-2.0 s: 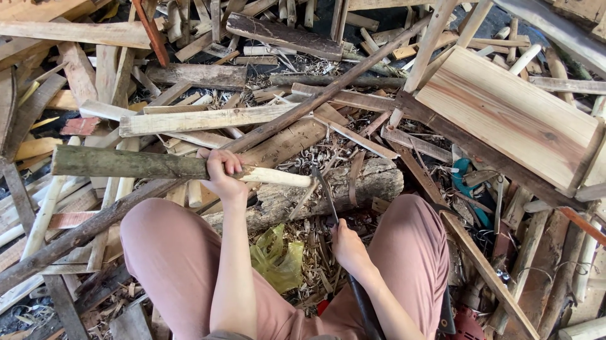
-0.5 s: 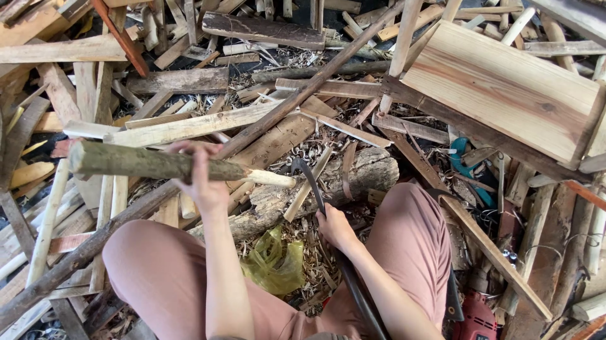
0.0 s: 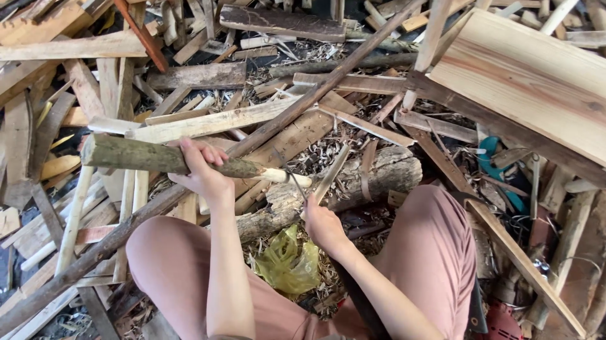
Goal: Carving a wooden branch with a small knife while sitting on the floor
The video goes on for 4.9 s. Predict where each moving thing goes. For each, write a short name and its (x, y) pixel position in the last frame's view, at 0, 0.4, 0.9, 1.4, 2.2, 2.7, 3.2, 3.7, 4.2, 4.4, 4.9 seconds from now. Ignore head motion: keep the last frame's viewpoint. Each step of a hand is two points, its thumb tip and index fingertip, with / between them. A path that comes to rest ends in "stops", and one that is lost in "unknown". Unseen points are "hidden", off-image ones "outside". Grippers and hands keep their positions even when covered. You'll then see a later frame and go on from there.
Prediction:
partly peeled wooden branch: (194, 162) (191, 161) (189, 160) (197, 154) (210, 157) (208, 157) (203, 164) (200, 162) (195, 165) stops
curved knife with long dark handle: (308, 203) (310, 209) (322, 201) (322, 208) (311, 209) (316, 208) (332, 199) (315, 206) (304, 213) (325, 201) (321, 213)
left hand: (181, 139)/(203, 159) (175, 138)/(197, 155) (170, 139)/(189, 156) (171, 125)/(194, 143) (164, 128)/(181, 144) (168, 126)/(180, 141) (160, 138)/(169, 151) (161, 143)/(164, 155) (158, 147)/(159, 158) (163, 144)/(165, 156) (163, 140)/(169, 152)
right hand: (308, 213)/(308, 206) (310, 220)/(310, 216) (320, 209)/(320, 211) (319, 217)/(321, 219) (314, 224)/(313, 214) (319, 218)/(317, 207) (331, 215)/(333, 208) (320, 222)/(318, 209) (311, 229)/(309, 214) (326, 213)/(326, 207) (320, 220)/(320, 213)

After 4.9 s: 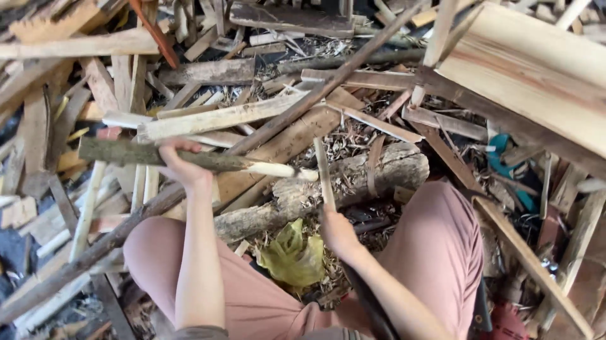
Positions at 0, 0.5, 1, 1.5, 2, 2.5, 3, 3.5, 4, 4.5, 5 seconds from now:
partly peeled wooden branch: (199, 161) (210, 140) (210, 138) (212, 144) (205, 153) (200, 143) (205, 143) (209, 139) (197, 155) (201, 157) (293, 150)
curved knife with long dark handle: (327, 212) (287, 228) (267, 242) (276, 243) (278, 246) (283, 233) (282, 231) (292, 222) (299, 225) (326, 228) outside
left hand: (172, 138)/(177, 149) (211, 126)/(206, 125) (214, 123)/(206, 121) (211, 120)/(222, 135) (201, 131)/(219, 150) (195, 126)/(216, 147) (207, 124)/(214, 141) (203, 122)/(203, 133) (180, 134)/(178, 138) (179, 135)/(175, 139) (215, 136)/(211, 146)
right hand: (326, 219)/(325, 212) (325, 220)/(331, 217) (334, 215)/(339, 228) (344, 211)/(344, 227) (335, 219)/(342, 228) (336, 216)/(346, 225) (338, 211)/(344, 219) (339, 214)/(344, 217) (335, 219)/(341, 219) (347, 211)/(354, 213) (340, 206)/(345, 173)

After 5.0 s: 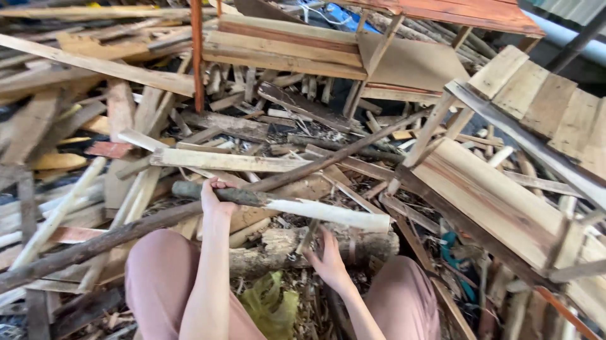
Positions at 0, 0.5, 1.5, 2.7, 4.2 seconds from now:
partly peeled wooden branch: (279, 204) (296, 242) (345, 227) (261, 198) (248, 219)
curved knife with long dark handle: (333, 297) (333, 297) (333, 297) (321, 286) (327, 266)
left hand: (215, 178)/(210, 186) (261, 185)/(260, 189) (333, 310)/(391, 281) (239, 175)/(227, 161) (249, 190)/(243, 184)
right hand: (312, 258)/(320, 230) (330, 253)/(314, 237) (352, 254)/(338, 242) (322, 280)/(327, 263) (329, 274)/(317, 274)

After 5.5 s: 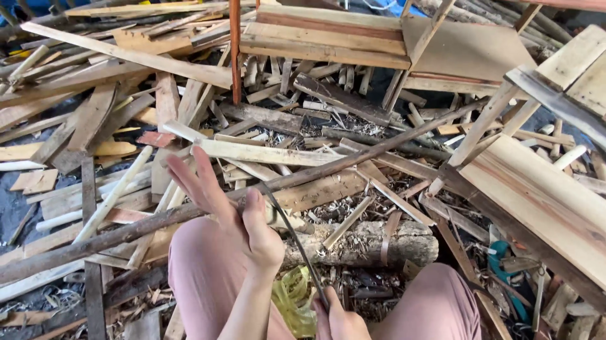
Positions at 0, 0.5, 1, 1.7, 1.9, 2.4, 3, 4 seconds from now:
partly peeled wooden branch: (273, 212) (268, 210) (268, 212) (270, 211) (279, 222) (270, 207) (260, 219) (253, 225)
curved knife with long dark handle: (320, 291) (318, 281) (316, 279) (320, 267) (326, 282) (323, 278) (315, 276) (318, 294)
left hand: (253, 189)/(201, 150) (249, 188)/(195, 146) (246, 196)/(182, 161) (248, 193)/(194, 155) (264, 203)/(208, 151) (258, 203)/(198, 146) (238, 208)/(228, 197) (235, 212)/(235, 210)
right hand: (327, 291)/(318, 297) (323, 286)/(314, 295) (310, 291)/(305, 296) (320, 286)/(316, 282) (325, 289)/(318, 291) (323, 288)/(311, 282) (312, 288)/(303, 290) (321, 296)/(318, 295)

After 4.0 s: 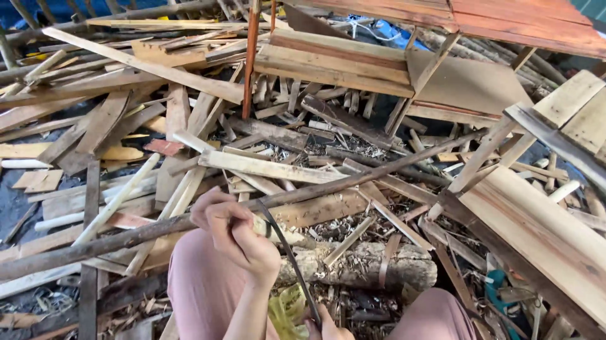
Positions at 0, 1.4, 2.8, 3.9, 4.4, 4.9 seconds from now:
partly peeled wooden branch: (262, 229) (267, 222) (277, 209) (292, 244) (291, 234) (294, 233)
curved knife with long dark handle: (313, 309) (315, 284) (315, 281) hidden hidden (319, 293)
left hand: (247, 215)/(247, 213) (237, 205)/(229, 195) (256, 202)/(242, 174) (267, 215)/(274, 211) (278, 204)/(301, 177) (271, 210)/(287, 201)
right hand: (315, 312)/(313, 310) (314, 298)/(318, 287) (312, 301)/(305, 296) unknown

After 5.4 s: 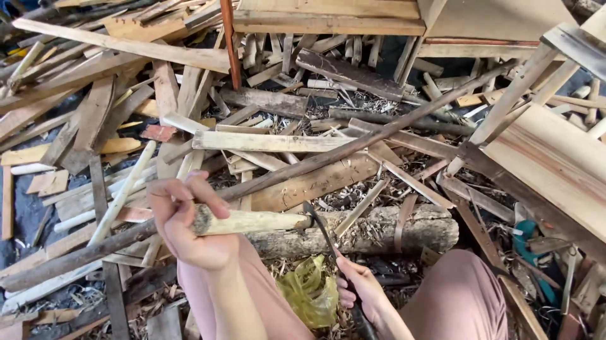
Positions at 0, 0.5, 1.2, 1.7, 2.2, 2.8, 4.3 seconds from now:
partly peeled wooden branch: (254, 222) (250, 216) (261, 208) (270, 204) stops
curved knife with long dark handle: (338, 257) (326, 256) (339, 246) (322, 260) (330, 260) (321, 275) (322, 263)
left hand: (189, 208)/(190, 198) (171, 205)/(160, 182) (193, 186)/(179, 174) (248, 183)/(255, 207) (253, 188)/(247, 201) (255, 177)/(234, 168) (260, 190)/(252, 199)
right hand: (341, 261)/(330, 248) (331, 261)/(318, 242) (341, 253)/(333, 240) (314, 266)/(308, 273) (321, 265)/(314, 278) (310, 281)/(307, 297) (312, 268)/(312, 287)

